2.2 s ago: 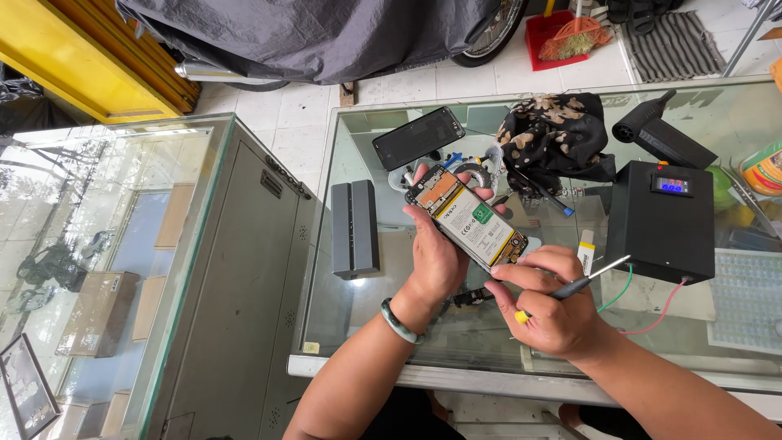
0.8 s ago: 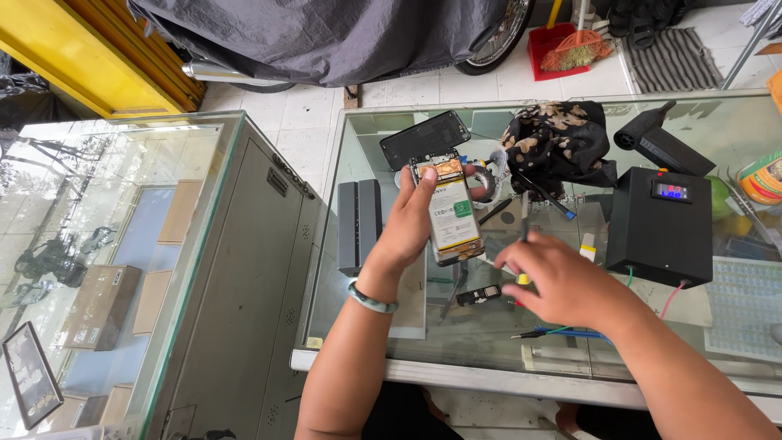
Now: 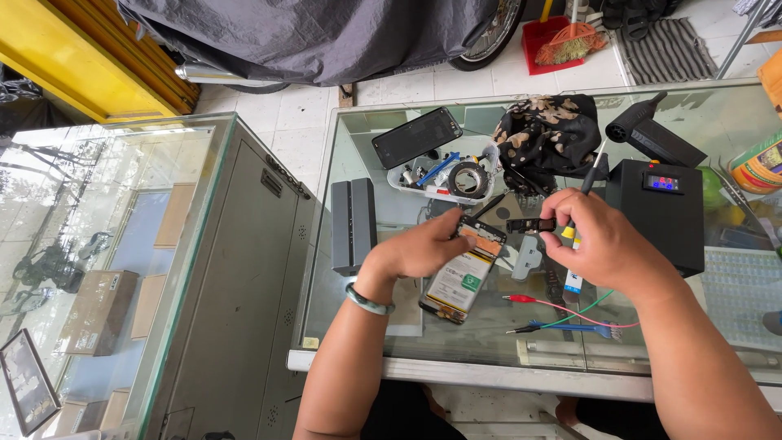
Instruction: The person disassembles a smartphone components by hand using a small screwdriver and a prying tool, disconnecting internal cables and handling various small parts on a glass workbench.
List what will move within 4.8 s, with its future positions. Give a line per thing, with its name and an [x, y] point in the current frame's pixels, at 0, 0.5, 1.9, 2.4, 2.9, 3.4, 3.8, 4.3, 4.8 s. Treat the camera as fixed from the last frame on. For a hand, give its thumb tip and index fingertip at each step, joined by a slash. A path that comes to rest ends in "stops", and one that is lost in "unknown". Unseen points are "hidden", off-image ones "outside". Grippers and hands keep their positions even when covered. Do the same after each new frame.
small black phone speaker module: [530, 225] [529, 217] [518, 225] [500, 204] [490, 206] [498, 216] [500, 219] [503, 221] [505, 226]
black screwdriver with yellow cap: [586, 186] [599, 184] [615, 203] [598, 169] [575, 174] [550, 168] [615, 162] [579, 187] [570, 190]
black floral cloth: [549, 141] [549, 141] [549, 141] [549, 141] [547, 139] [549, 138] [547, 145] [541, 206] [538, 214]
left hand: [475, 238]/[451, 241] [482, 244]/[473, 220] [513, 246]/[511, 216] [497, 222]/[489, 193] [492, 221]/[484, 194] [502, 231]/[496, 208] [503, 236]/[498, 213] [506, 235]/[505, 211] [508, 241]/[509, 215]
right hand: [549, 237]/[566, 226] [546, 229]/[571, 223] [527, 242]/[572, 246] [559, 192]/[558, 181] [554, 196]/[550, 191] [533, 206]/[523, 190] [550, 175]/[570, 196] [518, 221]/[553, 224] [522, 231]/[553, 225]

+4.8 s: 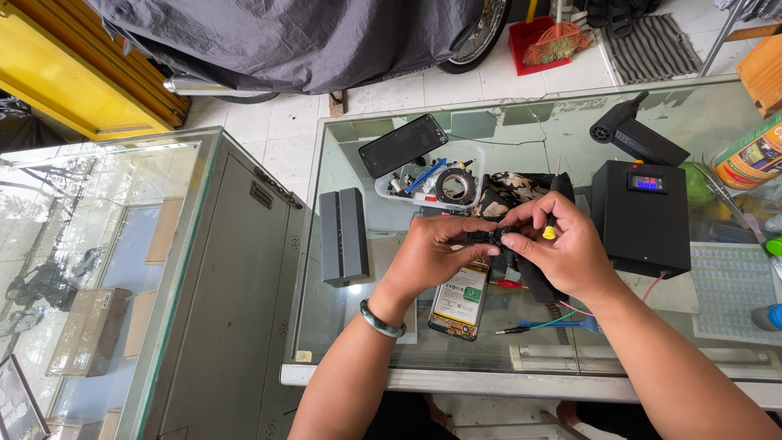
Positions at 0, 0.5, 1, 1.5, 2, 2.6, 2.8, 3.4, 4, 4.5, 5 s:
small black phone speaker module: [489, 236] [492, 235] [489, 242] [501, 249] [509, 249] [502, 270] [501, 273] [485, 265] [491, 273] [394, 195] [421, 185]
black screwdriver with yellow cap: [555, 196] [616, 185] [577, 194] [597, 182] [599, 199] [585, 233] [593, 241] [621, 247] [590, 256] [516, 218] hidden
black floral cloth: [524, 220] [526, 215] [518, 243] [525, 206] [521, 199] [521, 199] [521, 199] [521, 199] [521, 199] [521, 199] [532, 185]
left hand: [495, 249]/[494, 223] [492, 253]/[490, 228] [498, 261]/[492, 235] [496, 262]/[491, 244] [493, 254]/[488, 244] [501, 287]/[491, 238] [504, 285]/[499, 265] [492, 264]/[485, 254] [497, 267]/[492, 260] [398, 206]/[392, 196] [422, 202]/[418, 178]
right hand: [509, 237]/[540, 231] [567, 195]/[593, 198] [519, 244]/[555, 232] [538, 205]/[556, 205] [555, 249]/[547, 229] [531, 288]/[540, 270] [525, 290]/[538, 271] [627, 256]/[618, 238] [597, 259]/[585, 248] [525, 225]/[508, 213] [528, 221]/[524, 210]

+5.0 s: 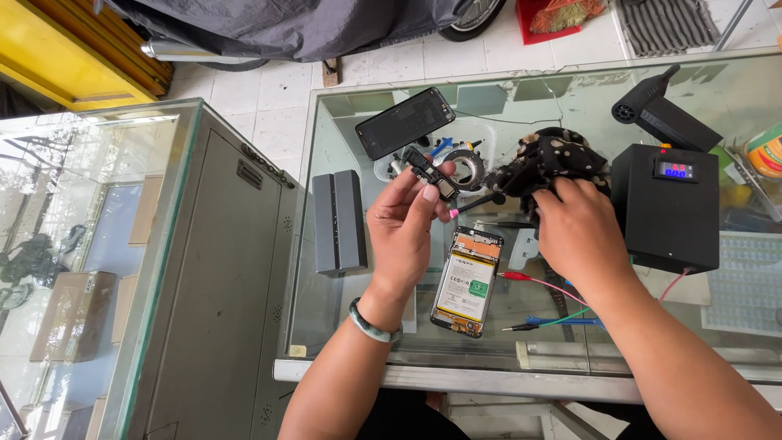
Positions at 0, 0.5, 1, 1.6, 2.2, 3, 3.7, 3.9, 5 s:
small black phone speaker module: [430, 172] [443, 177] [459, 185] [479, 218] [471, 219] [444, 201] [475, 217] [481, 219] [478, 267]
black screwdriver with pink cap: [484, 199] [484, 199] hidden hidden hidden hidden [613, 201] [618, 208] [538, 201]
thin dark prying tool: hidden hidden hidden [565, 243] [546, 199] [536, 218] [527, 233] stops
left hand: [432, 192]/[427, 164] [443, 197]/[438, 169] [460, 206]/[454, 179] [495, 238]/[485, 197] [490, 240]/[474, 204] [462, 215]/[443, 182] [487, 236]/[480, 205] [492, 239]/[483, 205] [465, 218]/[486, 207]
right hand: [545, 211]/[540, 198] [522, 239]/[520, 224] [525, 228]/[525, 221] [582, 250]/[563, 237] [564, 211]/[566, 196] [471, 203]/[486, 241] [636, 201]/[623, 195] [649, 203]/[624, 201] [517, 225]/[516, 201]

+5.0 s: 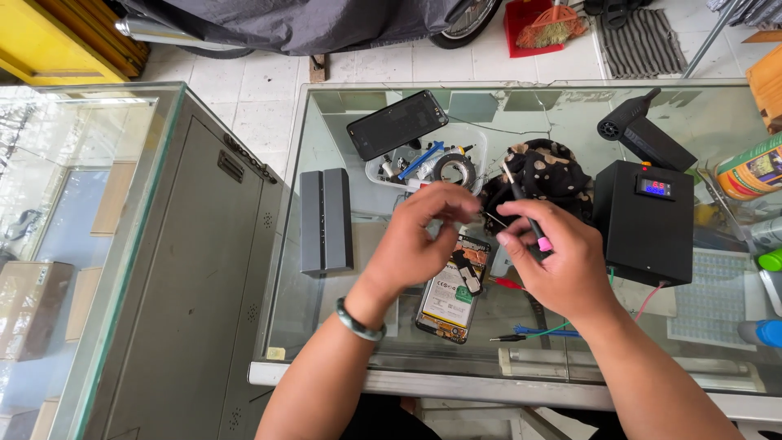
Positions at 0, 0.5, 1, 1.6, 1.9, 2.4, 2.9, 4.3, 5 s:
small black phone speaker module: [466, 271] [463, 263] [476, 231] [482, 205] [480, 208] [467, 213] [491, 211] [476, 210] [438, 171]
black screwdriver with pink cap: [527, 208] [480, 240] [551, 190] [540, 176] [550, 179] [501, 214] [544, 193] hidden hidden
black floral cloth: [540, 188] [540, 188] [540, 188] [540, 188] [540, 185] [530, 199] [527, 201] [527, 201] [547, 189]
left hand: [455, 221]/[478, 211] [441, 230]/[454, 226] [494, 244]/[491, 223] [477, 210]/[487, 199] [470, 205]/[486, 194] [457, 199]/[479, 186] [492, 232]/[496, 196] [470, 221]/[479, 190] [434, 179]/[433, 172]
right hand: [506, 231]/[507, 207] [472, 279]/[466, 241] [511, 227]/[536, 192] [515, 205]/[508, 191] [528, 194]/[523, 182] [496, 211]/[473, 215] [518, 208]/[506, 203] [500, 221]/[477, 221] [564, 191]/[562, 159]

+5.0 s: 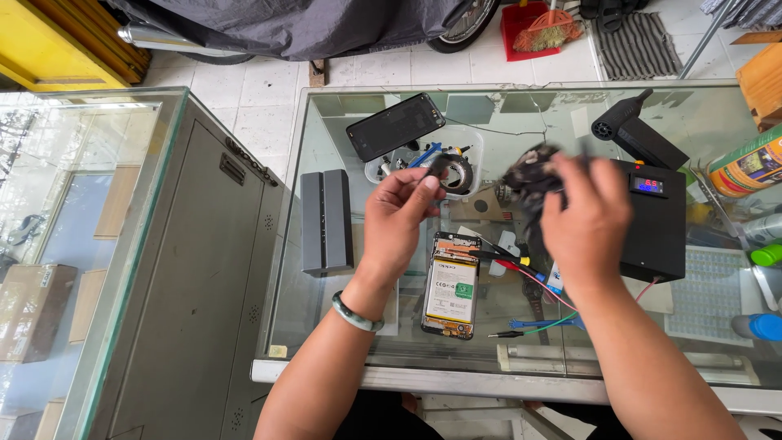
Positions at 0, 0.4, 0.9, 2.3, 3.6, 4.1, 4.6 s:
small black phone speaker module: [436, 172] [449, 176] [479, 208] [495, 232] [487, 223] [494, 241] [500, 249]
black screwdriver with pink cap: hidden [535, 171] [581, 181] [556, 198] [590, 215] [598, 249] [597, 255]
left hand: [433, 181]/[432, 173] [440, 186]/[440, 171] [475, 211]/[468, 199] [471, 211]/[494, 226] [481, 241]/[491, 186] [487, 257]/[500, 203] [492, 259]/[506, 208]
right hand: [560, 191]/[557, 160] [540, 220]/[519, 177] [540, 202]/[541, 185] [523, 229]/[532, 200] [621, 209]/[587, 210] [613, 245]/[594, 242] [608, 252]/[589, 248]

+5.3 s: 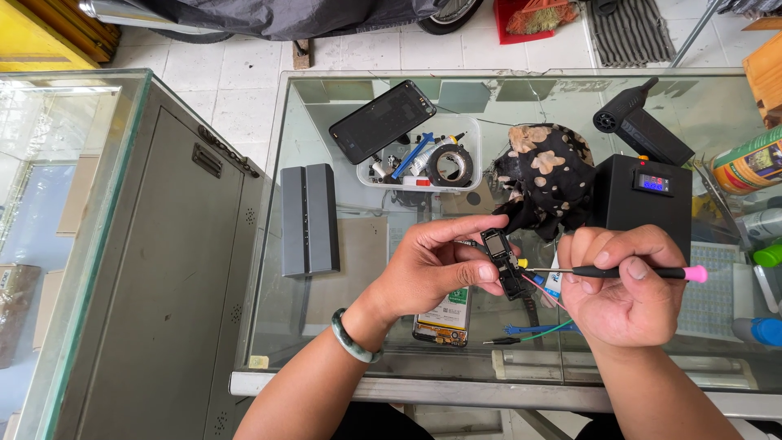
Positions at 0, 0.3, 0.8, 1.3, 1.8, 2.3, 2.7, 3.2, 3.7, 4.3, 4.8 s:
small black phone speaker module: [503, 264] [508, 270] [509, 274] [512, 278] [514, 282] [516, 283] [516, 283] [514, 288] [514, 295] [508, 288] [503, 285]
black screwdriver with pink cap: [608, 271] [610, 271] [610, 270] [605, 273] [601, 319] [599, 328] [596, 328] [594, 332] [594, 336] [582, 340] [573, 334]
left hand: [492, 275]/[506, 222] [493, 278]/[509, 229] [494, 280]/[508, 233] [495, 283]/[507, 243] [496, 286]/[497, 248] [497, 290]/[498, 250] [497, 290]/[499, 250] [495, 291]/[498, 252] [494, 297]/[499, 258] [495, 293]/[495, 253] [489, 292]/[490, 249]
right hand: [627, 266]/[605, 267] [628, 267]/[603, 267] [626, 266]/[601, 261] [624, 272]/[588, 264] [633, 330]/[574, 297] [621, 339]/[583, 304] [617, 340]/[577, 303] [615, 352]/[575, 308] [614, 360]/[575, 312] [580, 352]/[560, 315] [564, 349]/[547, 314]

